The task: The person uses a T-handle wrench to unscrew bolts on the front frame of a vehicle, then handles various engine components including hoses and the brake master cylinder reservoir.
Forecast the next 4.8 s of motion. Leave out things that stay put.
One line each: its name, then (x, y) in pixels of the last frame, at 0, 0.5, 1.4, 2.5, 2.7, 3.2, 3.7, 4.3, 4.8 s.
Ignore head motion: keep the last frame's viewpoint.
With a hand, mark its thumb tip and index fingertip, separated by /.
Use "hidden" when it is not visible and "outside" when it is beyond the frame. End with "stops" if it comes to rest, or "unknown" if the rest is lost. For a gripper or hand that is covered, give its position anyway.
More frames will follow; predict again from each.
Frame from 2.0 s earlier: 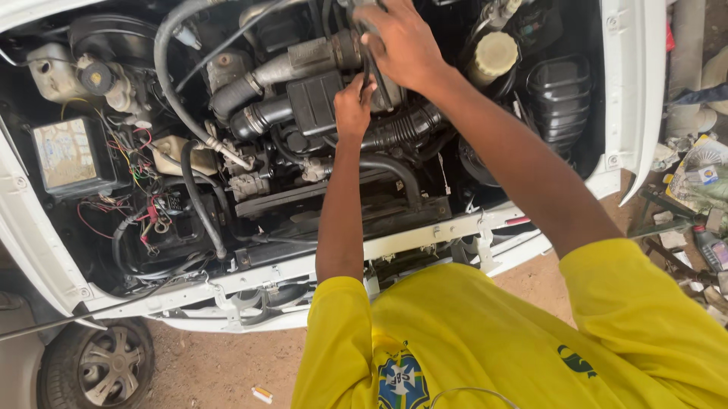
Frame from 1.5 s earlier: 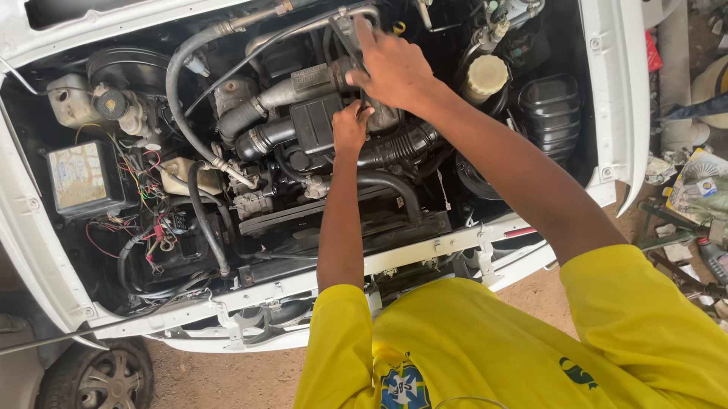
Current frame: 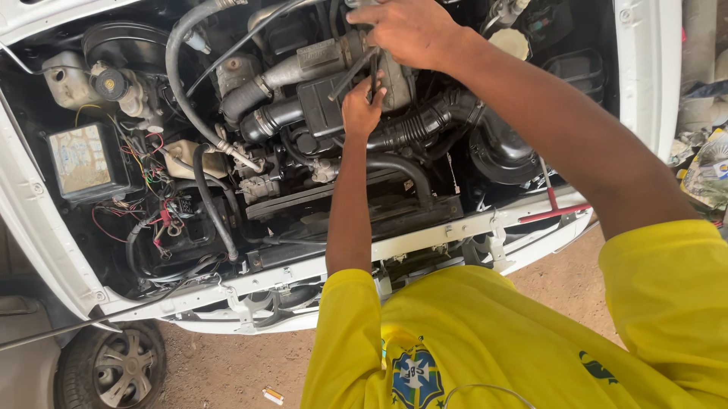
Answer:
black T-handle wrench: (374, 62) (371, 50) (370, 39) (343, 60) (351, 45) (350, 35) (360, 53) (373, 45) (374, 59)
left hand: (385, 90)/(379, 79) (385, 86)/(376, 74) (377, 81)/(373, 72) (360, 76)/(359, 73) (372, 71)/(362, 57) (382, 76)/(373, 66) (375, 77)/(368, 67) (374, 76)/(369, 64) (384, 72)/(374, 67)
right hand: (390, 39)/(378, 43) (374, 58)/(376, 44) (386, 52)/(387, 32) (341, 62)/(338, 61) (356, 24)/outside (339, 45)/(349, 42) (351, 41)/(391, 26) (372, 22)/(378, 6) (380, 36)/(368, 33)

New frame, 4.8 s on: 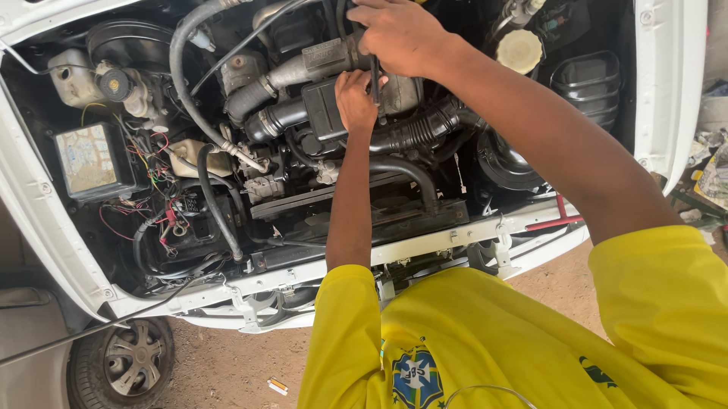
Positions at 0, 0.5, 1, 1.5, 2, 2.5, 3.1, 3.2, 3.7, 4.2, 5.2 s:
black T-handle wrench: (374, 68) (371, 71) (371, 70) (399, 60) (628, 219) (488, 245) (378, 306) (370, 303) (344, 276) (306, 178) (283, 174)
left hand: (385, 79)/(374, 74) (384, 78)/(364, 88) (385, 73)/(372, 71) (364, 86)/(371, 64) (387, 101)/(390, 91) (422, 206)/(438, 208) (332, 268)/(330, 254) (324, 266)/(320, 251) (325, 255)/(307, 237) (341, 262)/(322, 238) (339, 265)/(323, 238)

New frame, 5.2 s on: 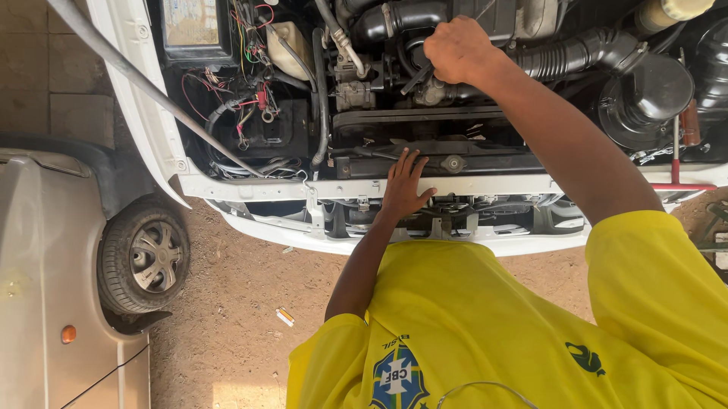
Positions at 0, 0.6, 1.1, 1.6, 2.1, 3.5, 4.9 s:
black T-handle wrench: (430, 68) (433, 74) (437, 81) (419, 75) (412, 86) (445, 61) outside
left hand: (435, 189)/(425, 158) (435, 188)/(427, 158) (433, 188)/(427, 158) (431, 188)/(427, 159) (428, 187)/(424, 158) (438, 82)/(434, 79) (397, 30)/(387, 29)
right hand: (447, 69)/(452, 66) (453, 71)/(456, 69) (450, 67)/(455, 67) (439, 67)/(447, 67) (434, 86)/(434, 80) (449, 53)/(434, 24) (401, 4)/outside

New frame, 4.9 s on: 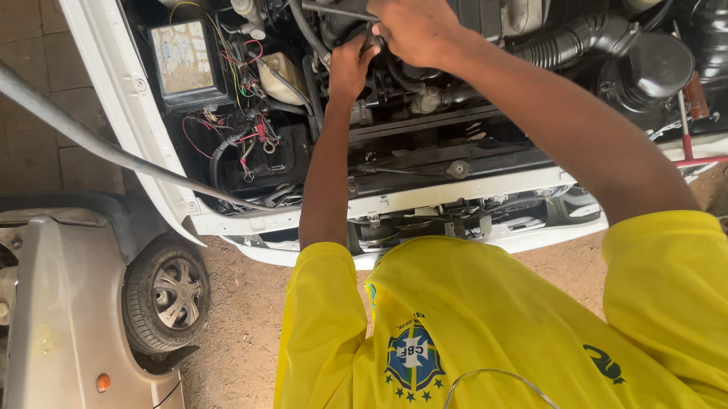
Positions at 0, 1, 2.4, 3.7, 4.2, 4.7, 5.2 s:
black T-handle wrench: (370, 25) (343, 51) (357, 45) (350, 47) (348, 55) (351, 61) (436, 33)
left hand: (380, 51)/(370, 50) (362, 69)/(357, 60) (339, 3)/(332, 21) (326, 6)/(322, 22) (327, 26)/(321, 39) (282, 56)/(290, 59) (391, 142)/(366, 129)
right hand: (379, 30)/(383, 21) (342, 51)/(347, 41) (353, 34)/(378, 16) (344, 29)/(372, 22) (346, 33)/(371, 37) (360, 49)/(381, 46) (411, 65)/(439, 70)

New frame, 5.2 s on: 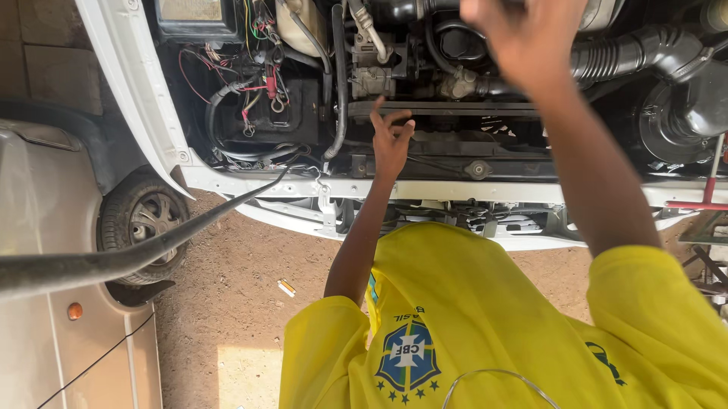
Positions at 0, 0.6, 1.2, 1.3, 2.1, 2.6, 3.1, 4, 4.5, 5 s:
black T-handle wrench: (500, 14) (479, 190) (493, 213) (493, 216) (460, 226) (497, 169) (514, 166) stops
coolant reservoir cap with black hoses: (286, 6) (286, 6) (286, 6) (286, 6) (286, 6) (286, 6) (296, 24) outside (290, 2) (282, 16)
left hand: (410, 122)/(385, 102) (441, 142)/(434, 135) (445, 177)/(438, 180) (447, 186)/(439, 188) (434, 205)/(421, 179) (318, 69)/(313, 71) (310, 27)/(303, 40) (318, 11)/(300, 21) (305, 13)/(291, 12) (305, 20)/(284, 23)
right hand: (465, 48)/(491, 58) (491, 224)/(490, 235) (507, 235)/(495, 237) (513, 237)/(505, 229) (495, 254)/(484, 238) (520, 204)/(513, 188) (530, 208)/(524, 193) stops

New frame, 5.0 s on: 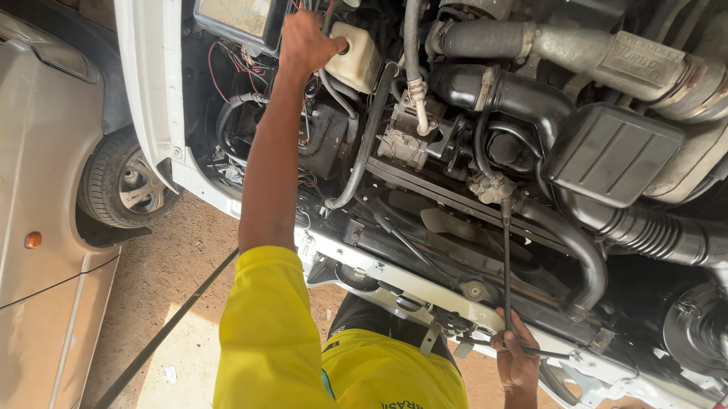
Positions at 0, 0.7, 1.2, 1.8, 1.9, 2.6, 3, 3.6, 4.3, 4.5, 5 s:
coolant reservoir cap with black hoses: (317, 30) (301, 96) (295, 132) (308, 128) (307, 127) (307, 127) (303, 127) (286, 131) (291, 121) (287, 119) (298, 117)
left hand: (342, 41)/(318, 37) (313, 89)/(286, 69) (307, 130)/(273, 105) (318, 128)/(285, 109) (318, 128)/(285, 108) (319, 127)/(285, 110) (316, 127)/(282, 110) (291, 127)/(261, 118) (292, 125)/(260, 111) (289, 120)/(261, 108) (302, 117)/(265, 93)

